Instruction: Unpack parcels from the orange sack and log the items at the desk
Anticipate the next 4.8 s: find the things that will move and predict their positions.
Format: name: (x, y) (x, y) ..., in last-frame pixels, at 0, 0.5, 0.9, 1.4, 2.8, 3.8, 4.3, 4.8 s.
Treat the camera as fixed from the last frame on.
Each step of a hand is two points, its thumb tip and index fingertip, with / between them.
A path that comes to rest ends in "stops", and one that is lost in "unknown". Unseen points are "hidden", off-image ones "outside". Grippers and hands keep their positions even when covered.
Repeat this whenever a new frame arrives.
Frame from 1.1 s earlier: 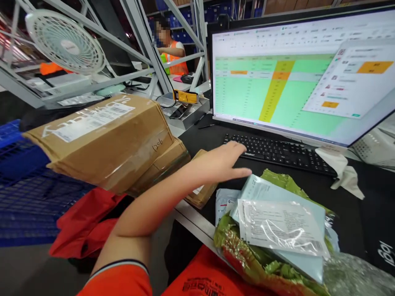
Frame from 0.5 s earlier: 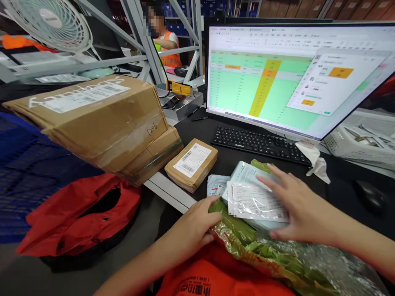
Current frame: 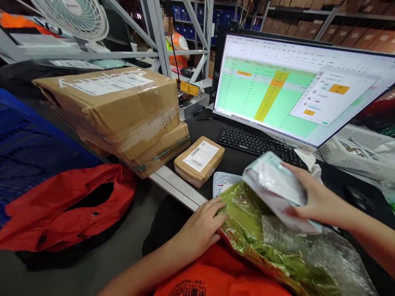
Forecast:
stack of light blue and white packets: (279, 189) (358, 219) (341, 219) (346, 218) (390, 243) stops
green plastic bag with red print: (254, 232) (284, 226) (296, 231) (272, 226) (290, 175) (237, 218) (242, 212) (278, 217)
clear bubble wrap: (321, 257) (311, 223) (326, 238) (319, 197) stops
pale blue-grey mailer bag: (225, 183) (225, 183) (225, 183) (231, 204) (240, 207) (213, 194) stops
small white bottle: hidden hidden hidden hidden hidden (278, 229) (270, 242) (293, 201)
left hand: (218, 232)/(228, 221) (245, 181)/(244, 179) (256, 179)/(256, 175) (232, 248)/(247, 201) (228, 184)/(219, 176) unknown
right hand: (286, 206)/(283, 165) (356, 227)/(360, 197) (343, 233)/(341, 210) (339, 226)/(341, 211) (326, 166)/(318, 160) outside/(287, 267) (279, 248)/(274, 244) (292, 217)/(285, 202)

